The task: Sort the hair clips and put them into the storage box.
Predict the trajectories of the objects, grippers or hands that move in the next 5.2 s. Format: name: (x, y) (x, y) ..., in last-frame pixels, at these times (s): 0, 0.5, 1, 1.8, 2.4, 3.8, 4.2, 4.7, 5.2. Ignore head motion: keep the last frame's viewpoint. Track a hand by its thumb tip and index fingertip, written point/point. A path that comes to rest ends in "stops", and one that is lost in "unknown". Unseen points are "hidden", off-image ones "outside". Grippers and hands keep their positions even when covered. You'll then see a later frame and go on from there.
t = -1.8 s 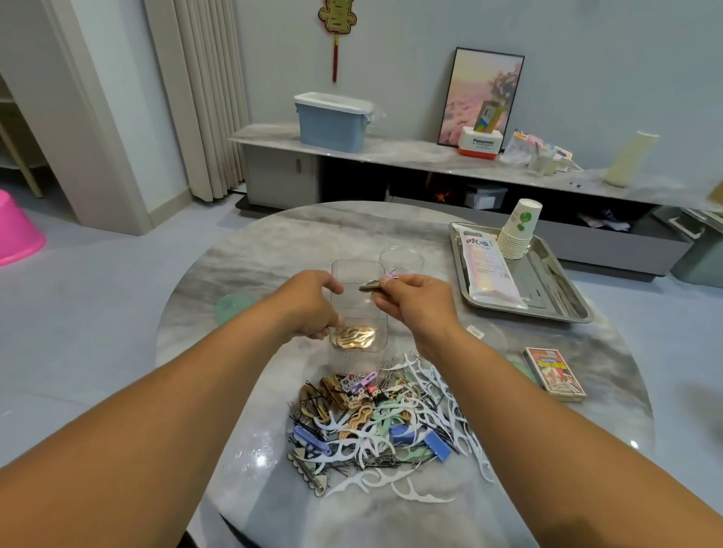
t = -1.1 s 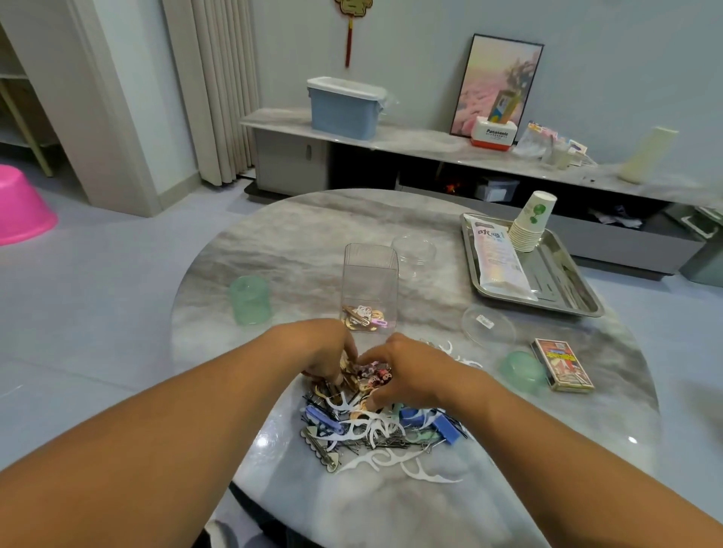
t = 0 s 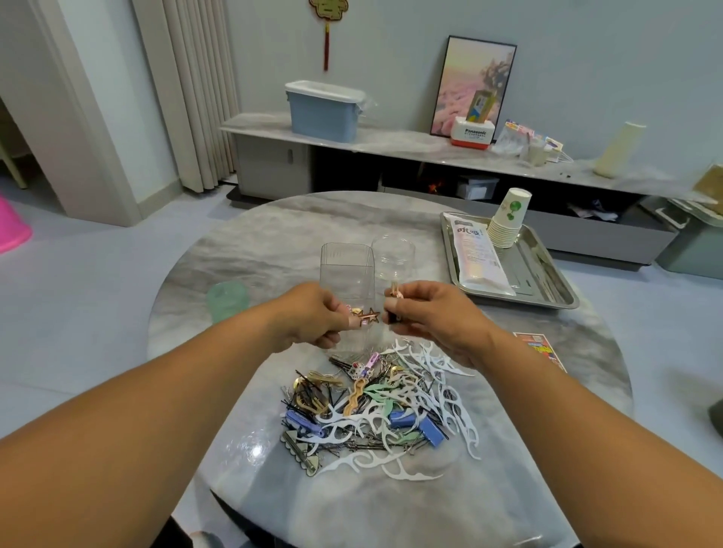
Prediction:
brown star hair clip: (366, 316) (338, 284) hidden hidden hidden hidden hidden hidden hidden
dark star hair clip: (393, 305) (362, 263) hidden hidden hidden hidden hidden hidden hidden
purple and white hair clip: (369, 365) (369, 365) (369, 365) (376, 358) hidden (390, 304) (380, 291) (374, 239) hidden
brown openwork hair clip: (311, 397) (311, 397) (311, 397) (311, 397) (323, 387) (343, 323) (344, 309) (352, 239) hidden
orange wavy hair clip: (355, 395) (355, 395) (355, 395) (355, 395) (355, 395) (364, 344) (358, 317) (357, 259) hidden
left hand: (357, 323)/(347, 322) (330, 274)/(335, 265) (325, 361)/(328, 351) (339, 322)/(336, 318) (331, 377)/(334, 363) (335, 318)/(335, 307) (343, 318)/(336, 305) (326, 253)/(323, 249) (323, 289)/(329, 273)
right hand: (388, 306)/(386, 299) (363, 271)/(370, 256) (380, 356)/(363, 350) (400, 351)/(399, 352) (378, 369)/(379, 358) (370, 333)/(378, 324) (370, 304)/(359, 308) (377, 253)/(365, 258) (365, 265)/(359, 252)

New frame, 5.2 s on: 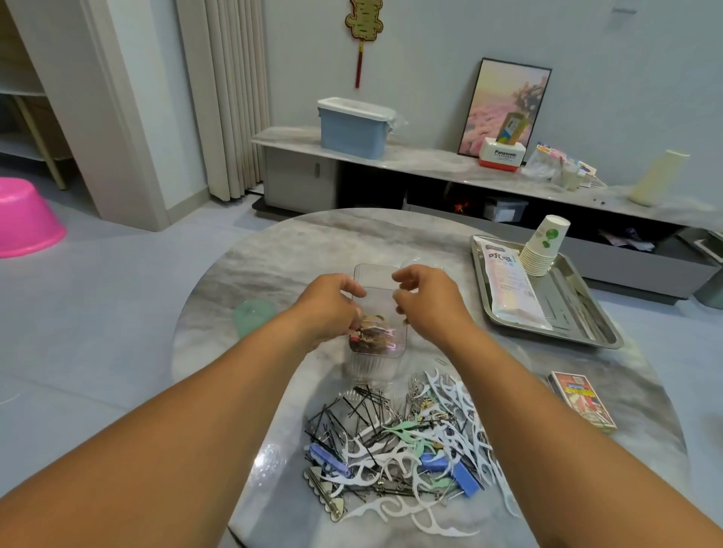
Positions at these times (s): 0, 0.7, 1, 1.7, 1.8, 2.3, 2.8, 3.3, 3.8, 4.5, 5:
narrow blue hair clip: (329, 459) (339, 444) (343, 438) (370, 375) (371, 376) (376, 329) (376, 289) hidden hidden hidden hidden
rounded blue hair clip: (434, 462) (434, 462) (434, 462) (434, 462) (434, 462) (434, 462) (434, 462) (434, 462) (437, 457) (442, 434) (425, 366)
rectangular blue hair clip: (465, 479) (465, 479) (465, 479) (465, 479) (465, 479) (465, 479) (465, 479) (465, 479) (454, 464) (474, 395) (452, 364)
left hand: (355, 316)/(362, 299) (359, 476)/(367, 458) (377, 441)/(369, 431) (387, 351)/(380, 347) (386, 354)/(378, 348) (379, 323)/(374, 309) (370, 297)/(370, 283) (390, 309)/(386, 281) (434, 452)/(434, 427) (459, 423)/(455, 419) (424, 361)/(432, 368)
right hand: (399, 292)/(393, 278) (391, 486)/(392, 445) (413, 448)/(416, 434) (415, 423)/(408, 406) (412, 423)/(411, 413) (476, 442)/(477, 432) (464, 443)/(446, 405) (476, 427)/(478, 412) (461, 491)/(453, 455) (469, 415)/(473, 401) (439, 382)/(445, 370)

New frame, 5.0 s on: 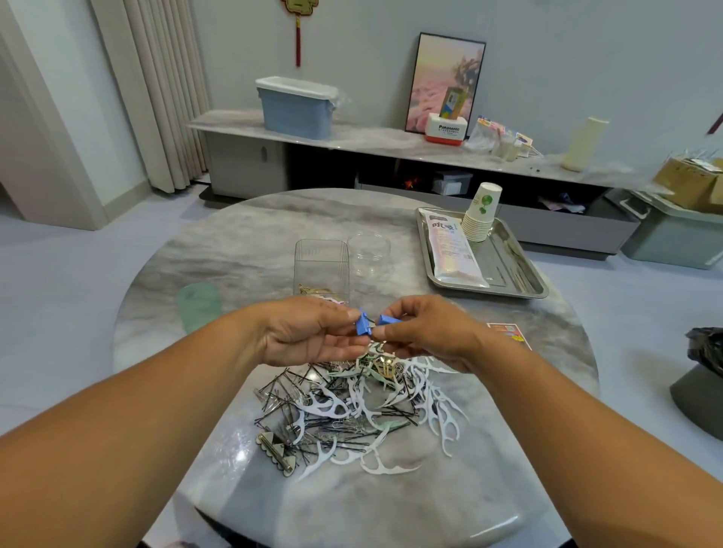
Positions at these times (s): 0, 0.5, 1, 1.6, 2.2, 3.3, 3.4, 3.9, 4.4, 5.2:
rounded blue hair clip: (363, 325) (321, 271) (316, 316) stops
rectangular blue hair clip: (387, 321) (342, 280) (311, 327) stops
triangle-patterned scalloped hair clip: (276, 453) (276, 453) (276, 453) (276, 453) (294, 449) (324, 352) (327, 343) (327, 296) (321, 268) hidden
black outline hair clip: hidden hidden hidden hidden hidden hidden (377, 371) (366, 338) (370, 323) (318, 279)
left hand: (360, 320)/(367, 326) (317, 281)/(320, 276) (301, 299)/(309, 297) (259, 436)/(264, 414) (287, 447)/(292, 421) (319, 374)/(317, 363) (318, 347)/(315, 338) (315, 297)/(319, 291) (309, 264)/(315, 263) (302, 290)/(297, 258)
right hand: (376, 338)/(381, 327) (337, 293)/(331, 283) (349, 305)/(339, 288) (261, 477)/(277, 435) (326, 390)/(321, 391) (394, 384)/(365, 357) (388, 392)/(362, 366) (376, 347)/(367, 344) (370, 333)/(373, 333) (335, 267)/(331, 237)

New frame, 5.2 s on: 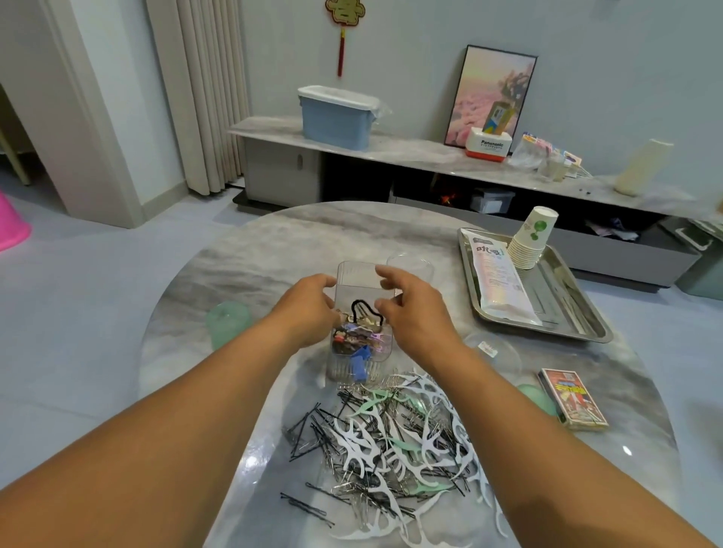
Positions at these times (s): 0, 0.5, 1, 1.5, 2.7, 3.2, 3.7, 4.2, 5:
translucent green jar: (229, 323) (229, 323) (229, 323) (229, 323) (229, 323) (260, 345) (296, 370) (298, 373) (303, 379)
left hand: (341, 319)/(336, 282) (355, 357)/(337, 361) (370, 440)/(376, 404) (362, 393)/(381, 365) (341, 407)/(351, 353) (260, 330)/(261, 277) (303, 389)/(300, 346) (354, 420)/(369, 390) (383, 397)/(380, 393)
right hand: (380, 298)/(377, 264) (439, 388)/(444, 369) (415, 420)/(416, 396) (441, 397)/(446, 396) (453, 431)/(447, 405) (439, 394)/(428, 386) (358, 464)/(351, 424) (384, 448)/(392, 401) (424, 398)/(430, 404)

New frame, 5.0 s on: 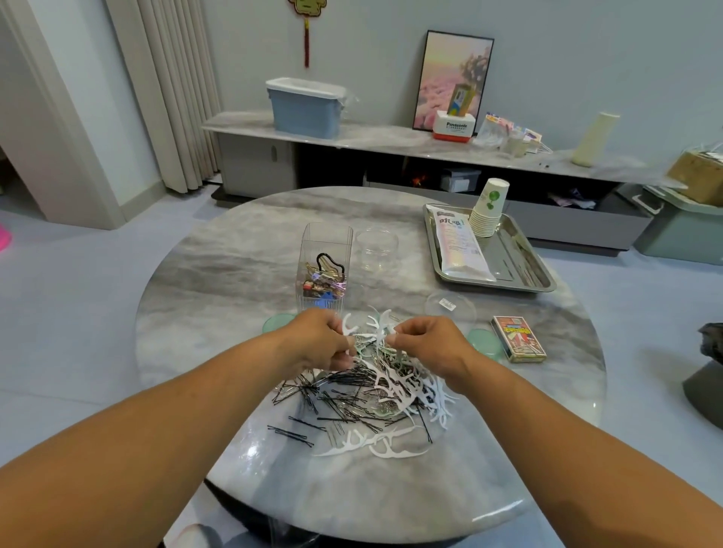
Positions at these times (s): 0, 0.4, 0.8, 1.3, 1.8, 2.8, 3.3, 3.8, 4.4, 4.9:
bunch of white and green floss picks: (368, 331) (374, 332) (372, 336) (367, 343) (360, 342) (379, 372) (371, 391) (355, 384) (341, 383) (339, 379)
left hand: (351, 343)/(349, 339) (368, 342)/(372, 336) (367, 346)/(371, 337) (338, 294)/(370, 338) (339, 285)/(387, 336) (332, 335)/(390, 356) (345, 356)/(385, 365) (333, 368)/(368, 368) (342, 377)/(355, 366) (349, 383)/(363, 371)
right hand: (385, 339)/(391, 344) (381, 336)/(381, 342) (381, 337)/(384, 342) (379, 333)/(379, 326) (380, 337)/(351, 311) (407, 328)/(416, 334) (394, 344)/(401, 350) (386, 370)/(400, 390) (369, 401)/(380, 408) (347, 418)/(369, 425)

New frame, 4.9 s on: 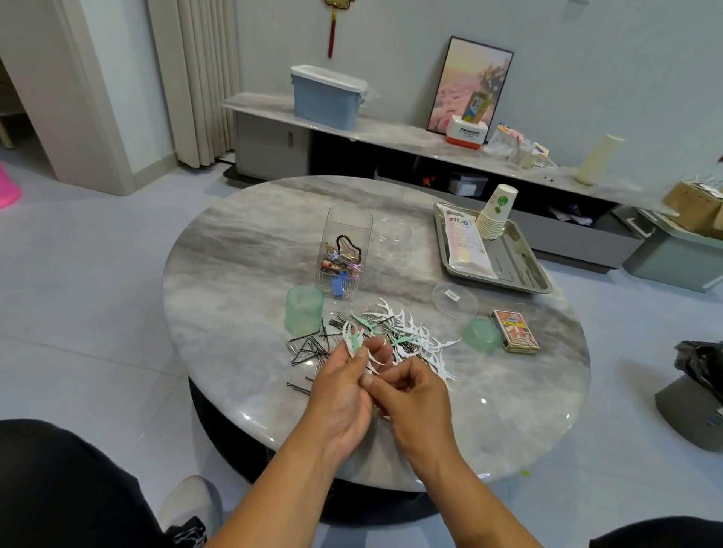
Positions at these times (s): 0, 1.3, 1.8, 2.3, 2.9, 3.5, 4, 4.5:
bunch of white and green floss picks: (358, 345) (362, 346) (332, 349) (335, 353) (354, 361) (370, 366) (380, 379) (386, 384)
left hand: (367, 350)/(380, 341) (377, 348)/(393, 345) (308, 323)/(346, 323) (307, 317)/(354, 334) (358, 340)/(368, 328) (377, 345)/(385, 338) (354, 322)/(408, 355) (394, 343)/(411, 366)
right hand: (364, 379)/(383, 387) (364, 327)/(358, 311) (361, 325)/(371, 324) (379, 321)/(378, 317) (412, 392)/(417, 356) (422, 349)/(422, 355) (401, 353)/(396, 353) (395, 363)/(387, 346)

